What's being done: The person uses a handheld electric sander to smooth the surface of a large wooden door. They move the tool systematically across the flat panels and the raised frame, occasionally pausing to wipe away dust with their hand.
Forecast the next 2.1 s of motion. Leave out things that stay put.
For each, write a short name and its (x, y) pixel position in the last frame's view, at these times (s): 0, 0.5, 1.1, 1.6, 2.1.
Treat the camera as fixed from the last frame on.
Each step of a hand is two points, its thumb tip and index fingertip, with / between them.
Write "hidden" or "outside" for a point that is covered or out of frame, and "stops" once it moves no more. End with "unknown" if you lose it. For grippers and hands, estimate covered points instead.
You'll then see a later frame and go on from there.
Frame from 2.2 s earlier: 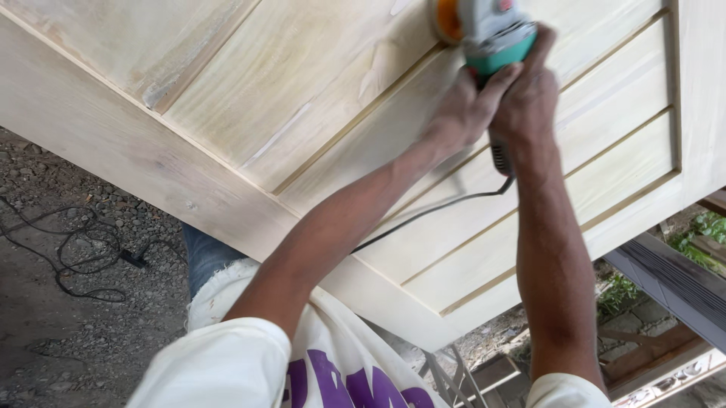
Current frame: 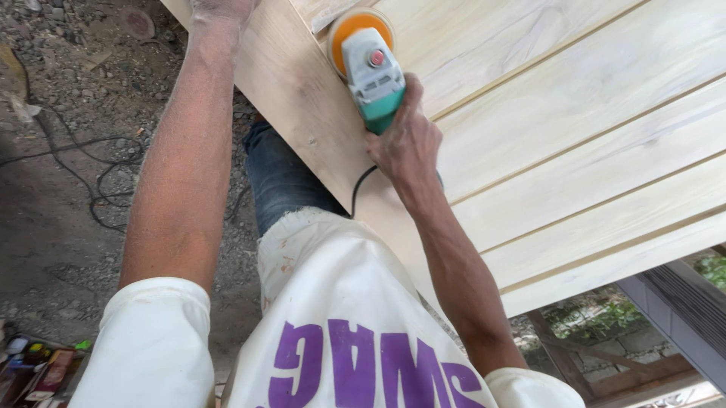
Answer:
green and gray corded sander with orange disc: (378, 91) (460, 93) (380, 109) (649, 6) (561, 64)
right hand: (373, 131)/(409, 77) (437, 121)/(493, 88) (376, 147)/(418, 91) (612, 35)/outside (530, 100)/(599, 56)

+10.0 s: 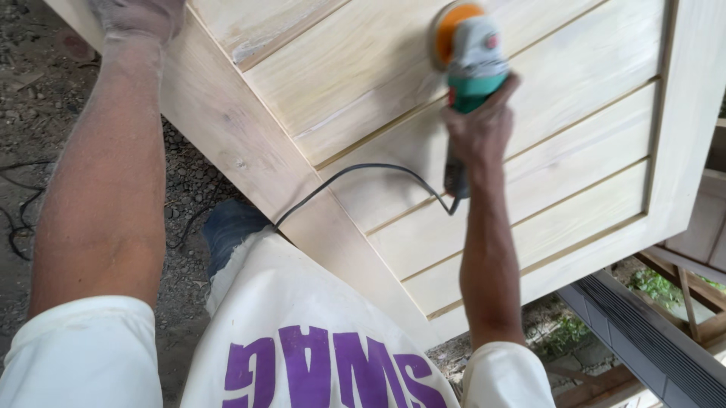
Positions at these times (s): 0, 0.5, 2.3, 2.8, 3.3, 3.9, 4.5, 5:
green and gray corded sander with orange disc: (476, 70) (348, 130) (331, 109) (541, 134) (520, 403) outside (366, 403) (317, 152)
right hand: (452, 102)/(498, 72) (350, 161)/(385, 113) (332, 146)/(360, 92) (505, 147)/(561, 122) (514, 403)/(506, 374) outside (336, 387)/outside (294, 167)/(345, 153)

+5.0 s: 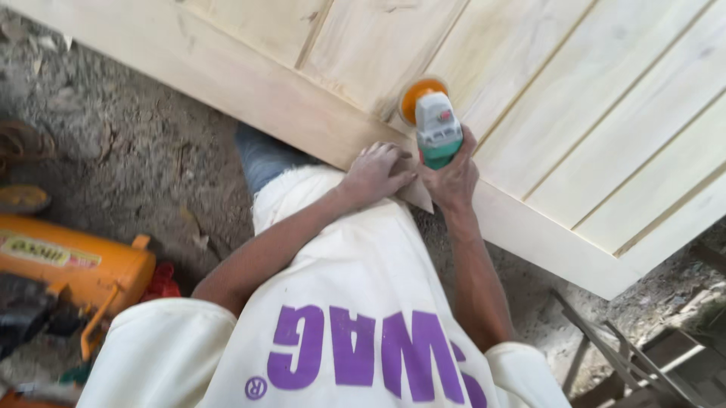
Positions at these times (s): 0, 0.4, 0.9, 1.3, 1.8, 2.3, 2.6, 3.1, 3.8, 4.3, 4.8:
green and gray corded sander with orange disc: (438, 135) (407, 120) (384, 112) (366, 95) (418, 127) (371, 104) (406, 133) (355, 101) (351, 109) (393, 64) (383, 53)
left hand: (403, 177)/(403, 153) (403, 150)/(405, 142) (391, 139)/(389, 135) (301, 97)/(293, 63) (320, 95)/(304, 74) (378, 134)/(379, 132) (414, 157)/(408, 158) (371, 130)/(371, 127) (365, 135)/(368, 131) (405, 95)/(401, 100) (394, 91)/(396, 98)
right hand: (422, 155)/(463, 125) (394, 142)/(430, 105) (377, 133)/(407, 92) (365, 129)/(391, 75) (406, 151)/(437, 107) (366, 129)/(394, 85) (389, 154)/(426, 116) (357, 131)/(378, 80) (359, 141)/(375, 91) (387, 93)/(414, 48) (385, 81)/(400, 39)

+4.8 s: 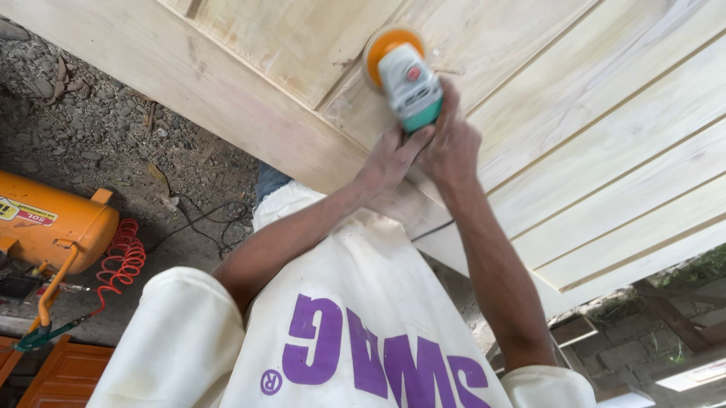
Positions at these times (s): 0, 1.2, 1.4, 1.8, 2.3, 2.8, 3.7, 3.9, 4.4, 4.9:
green and gray corded sander with orange disc: (415, 95) (373, 134) (393, 122) (504, 57) (436, 136) (500, 73) (422, 108) (460, 78) (419, 107) (401, 118)
left hand: (422, 138)/(417, 137) (395, 159)/(396, 152) (407, 152)/(405, 146) (512, 91)/(492, 88) (450, 161)/(435, 151) (499, 109)/(482, 101) (439, 133)/(434, 128) (468, 110)/(458, 105) (426, 139)/(416, 127) (404, 150)/(397, 141)
right hand: (414, 128)/(439, 88) (392, 150)/(403, 108) (403, 139)/(421, 100) (483, 81)/(538, 45) (440, 148)/(473, 117) (481, 98)/(530, 68) (435, 125)/(464, 86) (463, 101)/(500, 63) (412, 126)/(453, 98) (395, 137)/(428, 106)

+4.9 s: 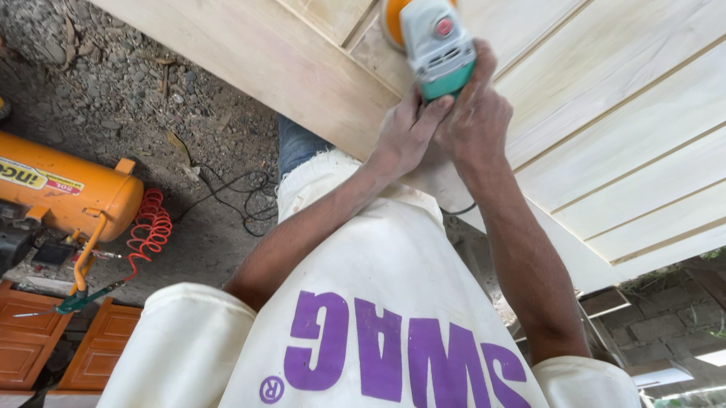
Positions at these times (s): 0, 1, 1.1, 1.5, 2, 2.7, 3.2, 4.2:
green and gray corded sander with orange disc: (441, 60) (408, 77) (422, 87) (444, 113) (475, 124) (473, 128) (464, 132) (586, 55)
left hand: (443, 101)/(432, 94) (420, 116)/(415, 109) (431, 124)/(424, 117) (450, 148)/(439, 138) (478, 156)/(459, 145) (479, 158)/(457, 146) (470, 161)/(449, 155) (577, 98)/(543, 92)
right hand: (432, 84)/(478, 43) (410, 105)/(446, 60) (419, 113)/(459, 71) (434, 134)/(481, 99) (464, 139)/(512, 112) (466, 145)/(510, 115) (454, 151)/(499, 118) (570, 87)/(632, 55)

